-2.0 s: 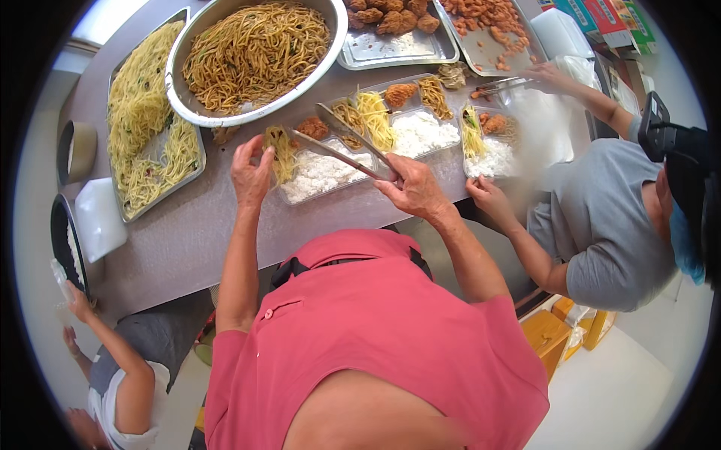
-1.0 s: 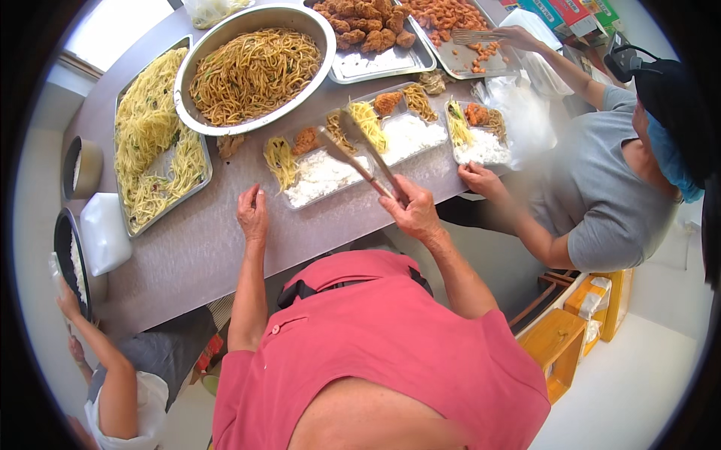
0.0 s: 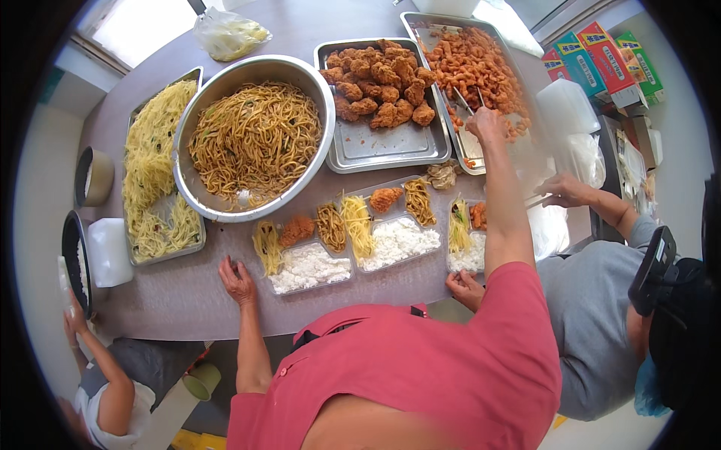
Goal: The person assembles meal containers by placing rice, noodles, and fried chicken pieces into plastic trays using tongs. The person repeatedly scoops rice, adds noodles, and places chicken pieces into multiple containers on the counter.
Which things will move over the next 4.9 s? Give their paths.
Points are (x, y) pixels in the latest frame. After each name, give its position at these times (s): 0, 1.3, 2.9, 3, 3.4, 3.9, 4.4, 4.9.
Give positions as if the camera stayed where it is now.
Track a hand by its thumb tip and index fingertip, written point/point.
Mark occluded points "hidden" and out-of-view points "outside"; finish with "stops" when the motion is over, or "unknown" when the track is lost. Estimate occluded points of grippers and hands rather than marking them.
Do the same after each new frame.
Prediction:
metal tongs: (471, 107) (437, 202) (426, 192) (423, 191) (427, 190) (438, 196) (482, 145) (481, 121)
portion of small orange fried pieces: hidden (397, 181) (397, 201) (396, 201) (398, 199) (393, 193) stops
right hand: (473, 119)/(481, 119) (456, 236)/(460, 229) (454, 215)/(462, 207) (449, 215)/(459, 208) (454, 209)/(462, 204) (472, 212)/(481, 202) (497, 175)/(508, 169) (483, 138)/(494, 140)

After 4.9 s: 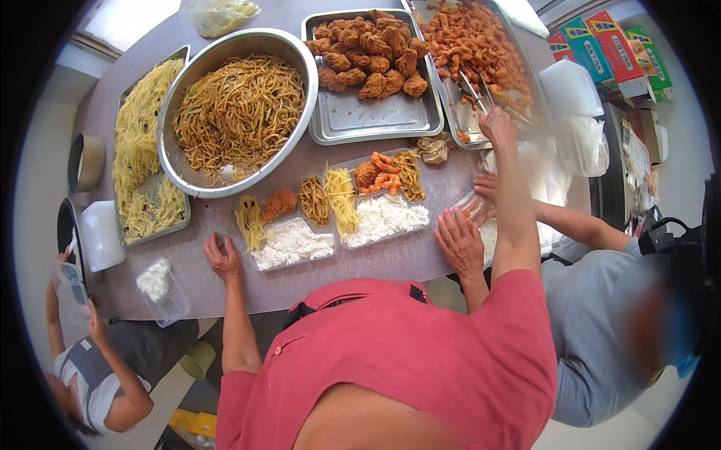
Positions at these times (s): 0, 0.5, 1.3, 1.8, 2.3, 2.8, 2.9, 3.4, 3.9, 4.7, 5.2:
metal tongs: (479, 97) (476, 105) (322, 196) (290, 191) (307, 189) (310, 183) (308, 188) (331, 182) (476, 123) (414, 145) (286, 195)
portion of small orange fried pieces: hidden (465, 84) (291, 186) stops
portion of small orange fried pieces: hidden hidden hidden hidden hidden hidden hidden hidden hidden (390, 126) (250, 209)
left hand: (225, 240)/(214, 233) (226, 237)/(216, 231) (230, 233)/(218, 228) (255, 203)/(252, 195) (266, 197)/(267, 189) (268, 213)/(265, 208) (268, 212)/(267, 207) (264, 217)/(264, 214) (260, 223)/(257, 219) (255, 235)/(251, 231) (250, 231)/(246, 227)
right hand: (480, 114)/(493, 117) (479, 124)/(481, 137) (363, 214)/(373, 207) (330, 195)/(332, 178) (342, 201)/(350, 190) (345, 200)/(353, 191) (344, 201)/(352, 192) (368, 204)/(380, 196) (479, 142)/(494, 147) (441, 182)/(441, 186) (327, 196)/(327, 181)

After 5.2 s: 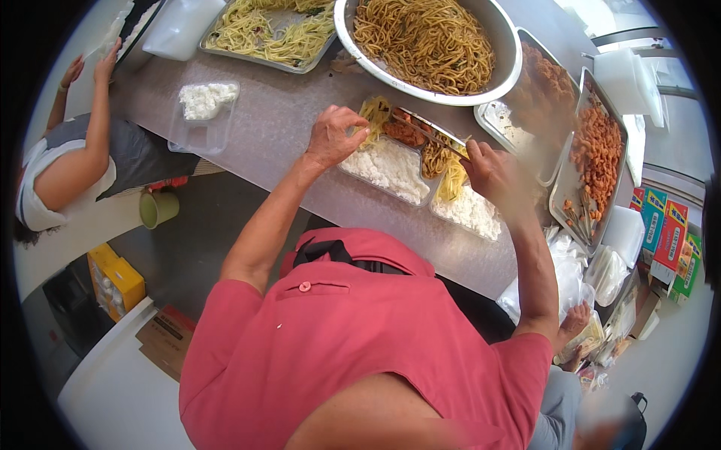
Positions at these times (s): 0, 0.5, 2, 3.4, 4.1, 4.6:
metal tongs: (433, 133) (450, 138) (470, 176) (460, 174) (373, 139) (296, 30)
clear compartment tray with rice: (204, 116) (204, 116) (204, 116) (204, 116) (202, 115) (221, 115)
left hand: (365, 131)/(362, 125) (385, 108)/(384, 101) (395, 109)/(386, 101) (322, 133)/(324, 121) (212, 118)/(205, 107) (189, 124)/(185, 113)
right hand: (465, 164)/(476, 154) (476, 174)/(488, 164) (479, 211)/(494, 203) (468, 213)/(486, 213) (381, 177)/(397, 176) (306, 55)/(327, 51)

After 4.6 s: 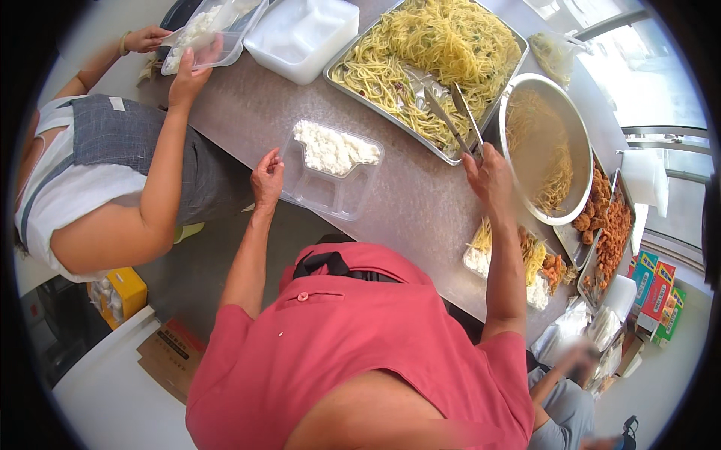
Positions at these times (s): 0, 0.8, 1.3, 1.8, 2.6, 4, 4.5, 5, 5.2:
metal tongs: (457, 120) (448, 112) (455, 97) (449, 128) (434, 105) (423, 184) (410, 187) stops
clear compartment tray with rice: (331, 169) (335, 169) (339, 168) (348, 166) (349, 166) (355, 172) (352, 172) stops
portion of yellow noodles: hidden hidden hidden hidden (419, 92) (404, 146) (392, 164) (393, 170) (393, 170)
left hand: (279, 162)/(275, 147) (282, 164)/(277, 150) (288, 171)/(282, 157) (301, 176)/(292, 161) (302, 175)/(290, 156) (306, 176)/(292, 161) (304, 175)/(291, 160) (299, 166)/(286, 152) (294, 156)/(282, 141)
right hand: (466, 156)/(484, 159) (468, 137)/(483, 136) (460, 118)/(472, 124) (460, 156)/(476, 157) (439, 136)/(457, 129) (430, 220)/(439, 213) (422, 226)/(435, 215) (430, 227)/(441, 218) (430, 227)/(443, 222)

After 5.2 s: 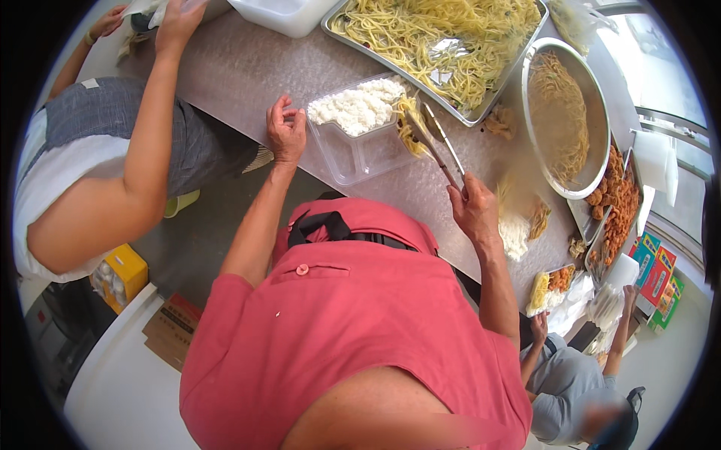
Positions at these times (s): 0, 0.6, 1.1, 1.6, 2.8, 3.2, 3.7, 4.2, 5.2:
metal tongs: (436, 144) (446, 56) (471, 80) (464, 77) (436, 158) (447, 150) (437, 123) (429, 123) (445, 154)
left hand: (301, 112)/(287, 97) (301, 107)/(287, 94) (300, 105)/(287, 92) (301, 105)/(287, 92) (301, 103)/(288, 92) (301, 103)/(287, 91) (304, 103)/(290, 90) (303, 103)/(290, 91) (312, 116)/(313, 99)
right hand: (452, 188)/(465, 183) (451, 82)/(465, 86) (475, 111)/(491, 118) (471, 108)/(484, 112) (443, 199)/(455, 195) (447, 185)/(459, 190) (447, 158)/(458, 158) (441, 160)/(452, 158) (453, 192)/(465, 192)

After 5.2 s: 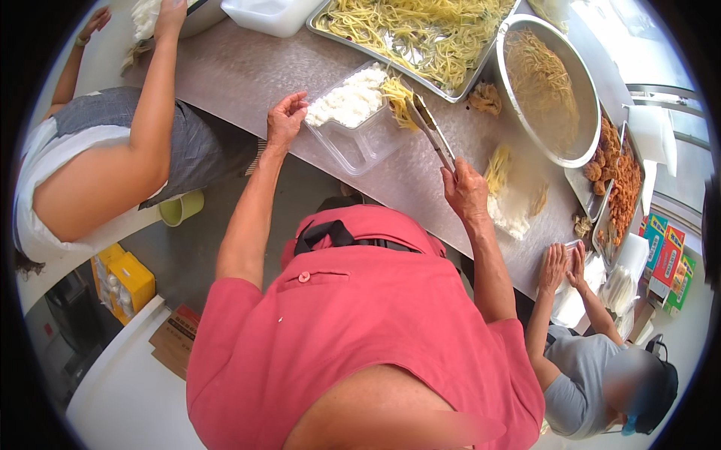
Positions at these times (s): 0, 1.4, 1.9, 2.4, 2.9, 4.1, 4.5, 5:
metal tongs: (434, 133) (495, 142) (502, 150) (552, 139) (523, 96) (538, 92) (532, 116) (556, 106)
clear compartment tray with rice: (360, 118) (424, 145) (415, 143) (414, 159) (411, 158) (423, 146) stops
portion of yellow noodles: (398, 102) (408, 109) (403, 107) (394, 129) (374, 149) (385, 139) stops
left hand: (305, 110)/(305, 93) (383, 119)/(384, 106) (385, 94)/(385, 88) (371, 129)/(371, 125) (357, 161)/(356, 157) (372, 151)/(371, 148) (374, 150)/(373, 147) (358, 125)/(351, 123)
right hand: (445, 170)/(457, 169) (494, 180)/(507, 187) (501, 189)/(512, 190) (554, 183)/(565, 185) (532, 112)/(536, 115) (558, 105)/(560, 99) (543, 130)/(549, 134) (568, 134)/(566, 140)

